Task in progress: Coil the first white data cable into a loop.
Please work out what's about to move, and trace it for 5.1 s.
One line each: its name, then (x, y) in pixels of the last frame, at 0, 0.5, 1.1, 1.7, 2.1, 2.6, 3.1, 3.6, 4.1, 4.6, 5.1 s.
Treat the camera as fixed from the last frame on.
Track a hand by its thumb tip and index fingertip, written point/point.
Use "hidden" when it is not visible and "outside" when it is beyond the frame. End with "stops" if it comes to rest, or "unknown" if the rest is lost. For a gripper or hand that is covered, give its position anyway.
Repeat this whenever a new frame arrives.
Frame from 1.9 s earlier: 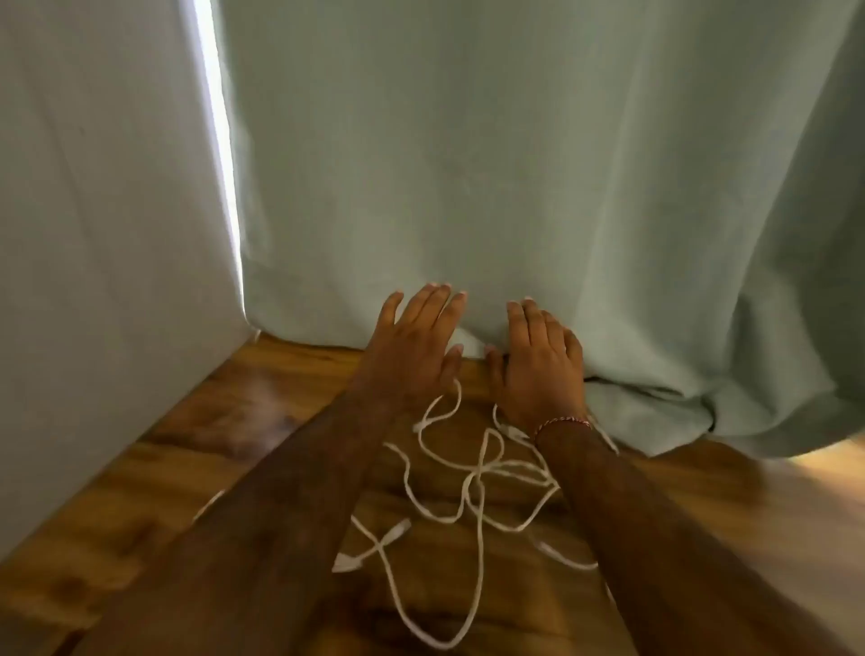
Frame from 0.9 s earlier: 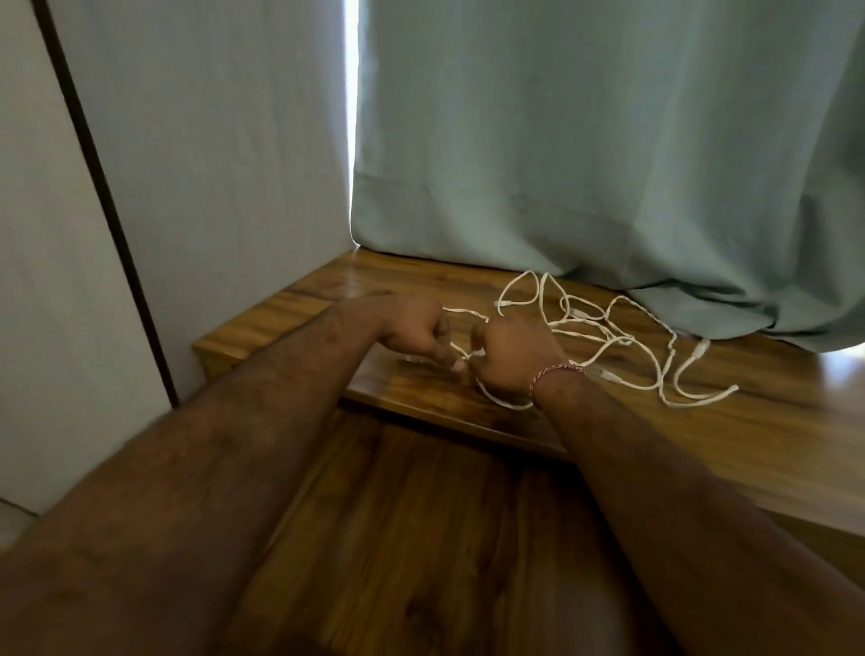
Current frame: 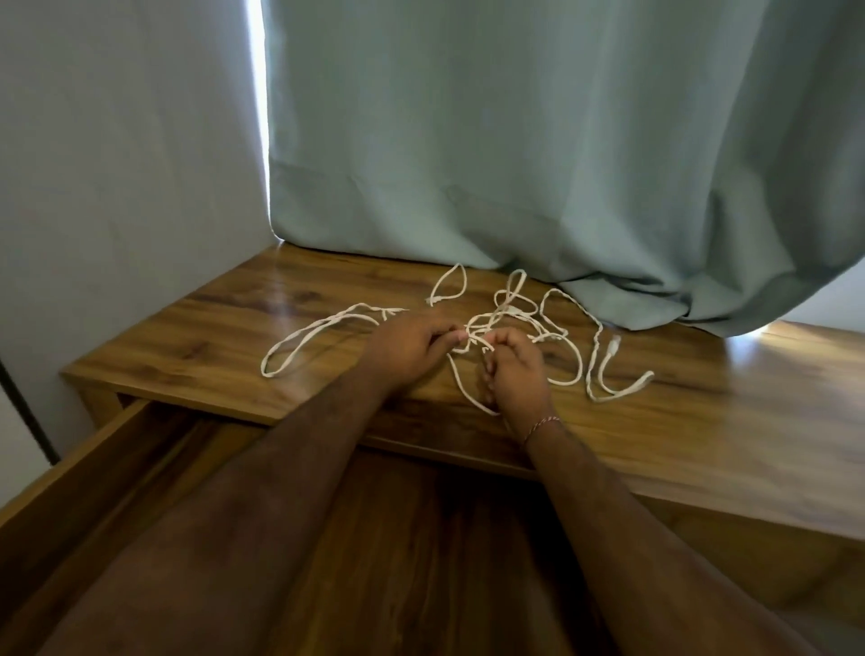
smooth white data cable: (473, 338) (472, 343) (479, 335) (480, 342) (493, 335) (489, 342) (470, 340) (481, 351) (482, 362) (506, 366) (473, 373)
left hand: (462, 330)/(462, 336) (462, 333)/(459, 331) (462, 339)/(459, 340) (458, 347)/(444, 352) (459, 338)/(458, 339) (464, 336)/(431, 349) (452, 339)/(451, 348) (449, 386)/(465, 380) (450, 386)/(450, 409) (458, 380)/(459, 401) (479, 391)/(456, 392)
right hand: (498, 356)/(484, 348) (468, 341)/(502, 365) (513, 301)/(477, 283) (498, 303)/(478, 281) (480, 324)/(474, 326) (473, 327)/(478, 369) (471, 347)/(476, 398) (515, 336)/(490, 347) (508, 333)/(489, 331) (489, 336)/(464, 340) (436, 407)/(443, 408)

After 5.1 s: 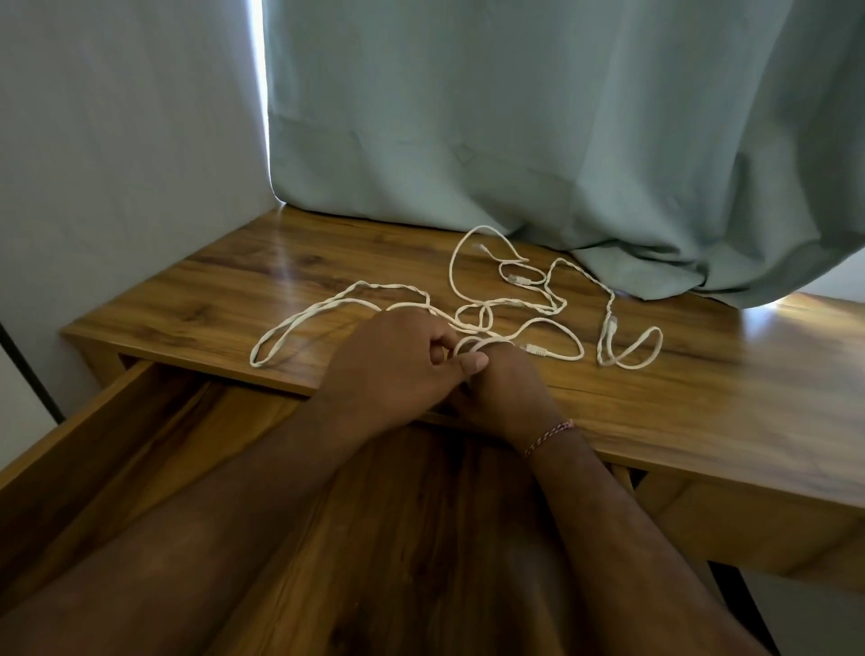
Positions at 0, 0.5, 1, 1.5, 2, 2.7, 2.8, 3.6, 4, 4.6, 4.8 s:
smooth white data cable: (480, 338) (473, 339) (449, 325) (444, 297) (461, 310) (445, 321) (449, 326) (490, 304) (519, 305) (487, 301) (468, 305)
kinked white data cable: (335, 299) (335, 299) (335, 299) (335, 299) (335, 299) (335, 299) (335, 299) (335, 299) (335, 299) (323, 323) (286, 355)
left hand: (488, 353)/(463, 355) (465, 352)/(460, 349) (430, 337)/(435, 347) (411, 308)/(421, 322) (425, 317)/(439, 330) (423, 318)/(431, 334) (429, 329)/(436, 344) (445, 319)/(456, 328) (459, 349)/(444, 364) (452, 344)/(456, 343) (446, 332)/(439, 328)
right hand: (443, 370)/(449, 372) (433, 370)/(453, 371) (417, 366)/(429, 356) (416, 355)/(411, 316) (438, 357)/(429, 347) (424, 347)/(423, 360) (427, 357)/(427, 370) (535, 287)/(520, 315) (606, 289)/(584, 288) (472, 313)/(475, 331) (444, 317)/(460, 344)

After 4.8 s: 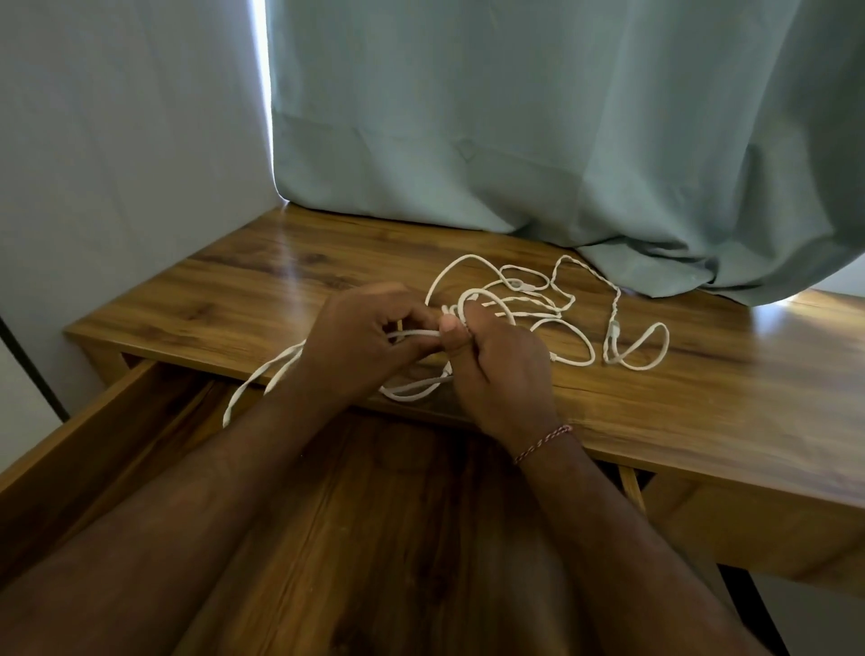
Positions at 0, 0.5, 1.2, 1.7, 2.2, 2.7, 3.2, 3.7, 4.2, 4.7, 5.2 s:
smooth white data cable: (470, 303) (486, 332) (514, 304) (501, 300) (481, 309) (546, 299) (563, 279) (528, 294) (520, 317) (491, 325) (448, 329)
kinked white data cable: (286, 354) (305, 337) (337, 350) (309, 307) (309, 307) (309, 307) (309, 307) (304, 316) (299, 354) (346, 452) (241, 417)
left hand: (449, 331)/(442, 327) (469, 347)/(441, 338) (433, 281)/(424, 285) (460, 259)/(453, 266) (457, 265)/(459, 268) (479, 308)/(472, 315) (520, 314)/(523, 308) (521, 303)/(529, 272) (522, 319)/(523, 304) (506, 318)/(506, 297) (338, 390)/(367, 318)
right hand: (446, 315)/(463, 342) (462, 332)/(464, 369) (560, 294)/(551, 310) (520, 299)/(501, 319) (502, 299)/(500, 330) (590, 294)/(577, 284) (571, 290)/(563, 273) (518, 291)/(501, 309) (514, 303)/(502, 325) (512, 306)/(497, 331) (465, 312)/(468, 330)

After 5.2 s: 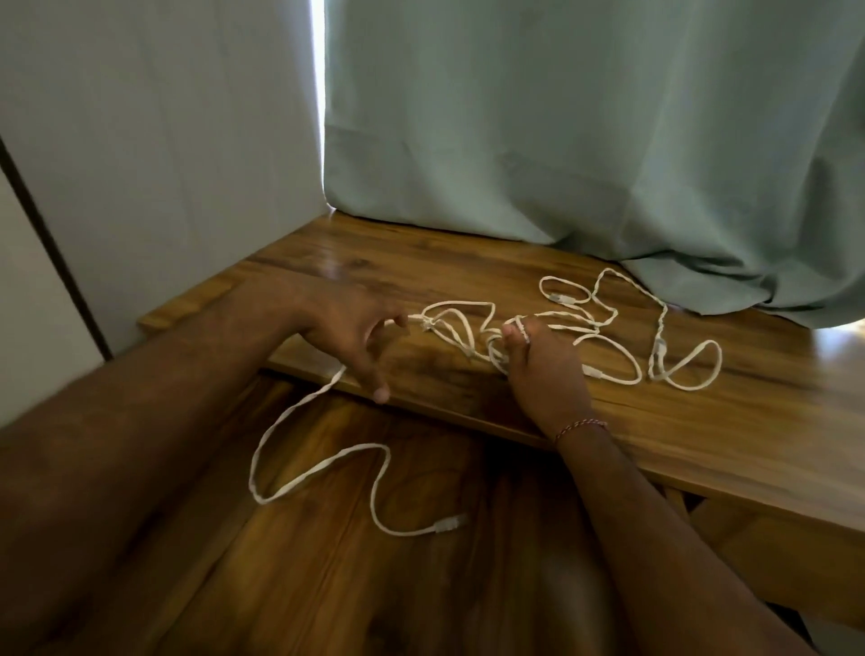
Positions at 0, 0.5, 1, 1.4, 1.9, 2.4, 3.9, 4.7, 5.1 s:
smooth white data cable: (489, 338) (490, 340) (493, 341) (514, 331) (582, 322) (603, 301) (637, 295) (592, 291) (632, 308)
kinked white data cable: (291, 413) (276, 437) (314, 442) (340, 319) (464, 264) (464, 264) (464, 264) (360, 271) (355, 261)
left hand: (381, 392)/(409, 323) (361, 480)/(418, 356) (371, 410)/(427, 375) (390, 274)/(414, 268) (458, 284)/(451, 219) (588, 298)/(604, 302) (585, 296)/(581, 297) (513, 277)/(513, 273) (487, 272)/(468, 294)
right hand: (508, 322)/(509, 340) (512, 321)/(510, 341) (517, 320)/(514, 339) (554, 306)/(550, 314) (635, 316)/(619, 329) (624, 293)/(602, 306) (681, 272)/(671, 259) (563, 315)/(573, 311) (636, 310)/(641, 330)

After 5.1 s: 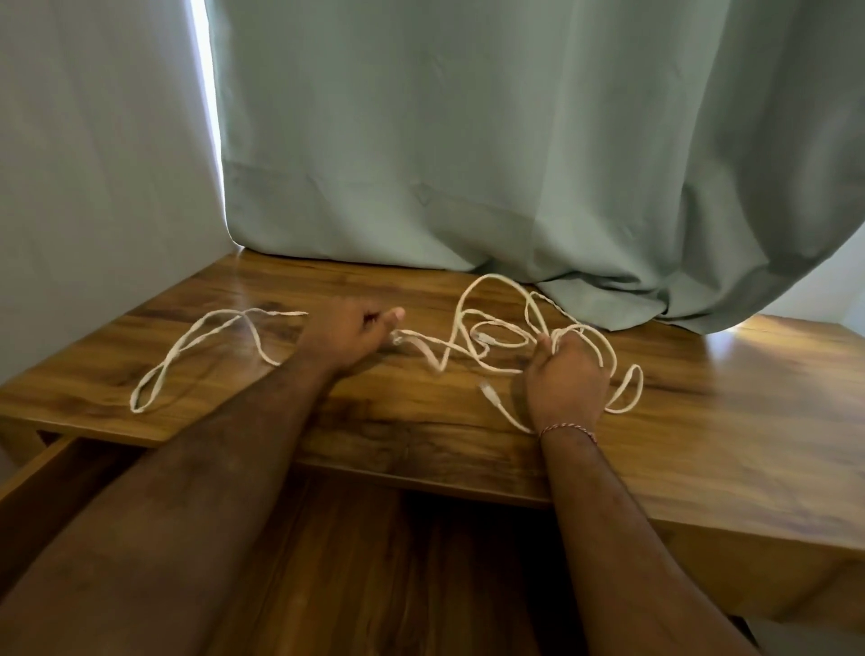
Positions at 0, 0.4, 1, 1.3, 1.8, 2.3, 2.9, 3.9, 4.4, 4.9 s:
smooth white data cable: (543, 331) (550, 327) (556, 333) (549, 334) (553, 330) (535, 321) (580, 336) (523, 338) (508, 346) (498, 352)
kinked white data cable: (241, 314) (216, 316) stops
left hand: (399, 308)/(385, 331) (427, 263)/(423, 241) (464, 358)/(470, 352) (462, 341)/(468, 352) (452, 299)/(448, 297) (437, 240)/(436, 252) (475, 392)/(470, 378) (494, 294)/(489, 302) (506, 308)/(502, 334) (508, 308)/(495, 319)
right hand: (546, 334)/(554, 352) (549, 333)/(556, 356) (551, 341)/(561, 359) (538, 343)/(550, 361) (535, 344)/(546, 363) (543, 322)/(526, 336) (603, 319)/(588, 312) (517, 321)/(503, 346) (523, 327)/(505, 337) (526, 331)/(495, 348)

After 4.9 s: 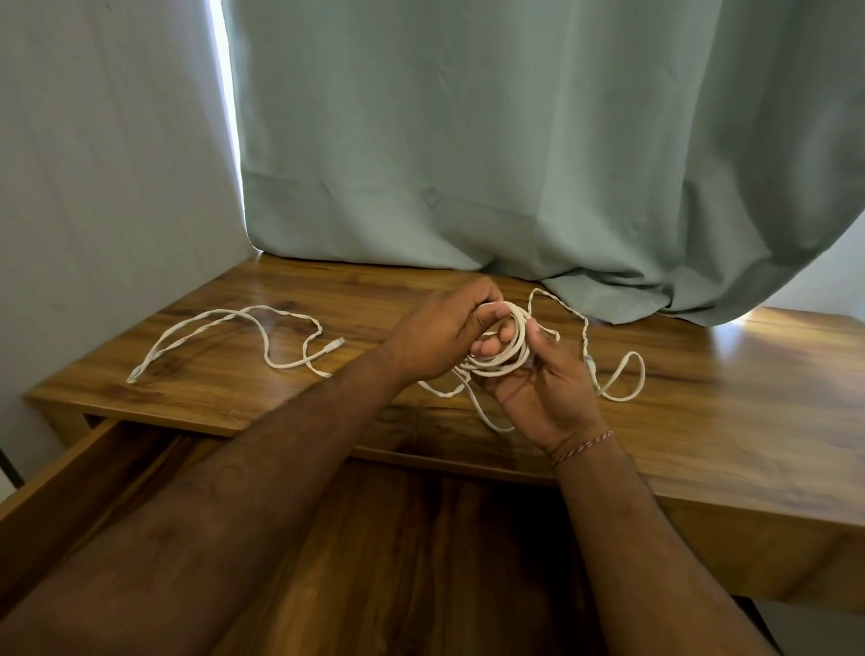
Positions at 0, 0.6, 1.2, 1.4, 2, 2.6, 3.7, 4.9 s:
smooth white data cable: (496, 341) (538, 316) (521, 332) (495, 342) (458, 342) (417, 366) (368, 380) (417, 369)
left hand: (504, 299)/(493, 311) (482, 317)/(491, 335) (483, 396)/(476, 405) (461, 295)/(483, 357) (466, 325)/(482, 334) (418, 337)/(422, 370) (369, 333)/(378, 364) (404, 336)/(413, 348)
right hand: (522, 321)/(492, 336) (573, 289)/(560, 307) (500, 329)/(493, 355) (492, 327)/(494, 371) (476, 317)/(460, 361) (445, 330)/(401, 369) (411, 383)/(408, 352) (432, 384)/(422, 383)

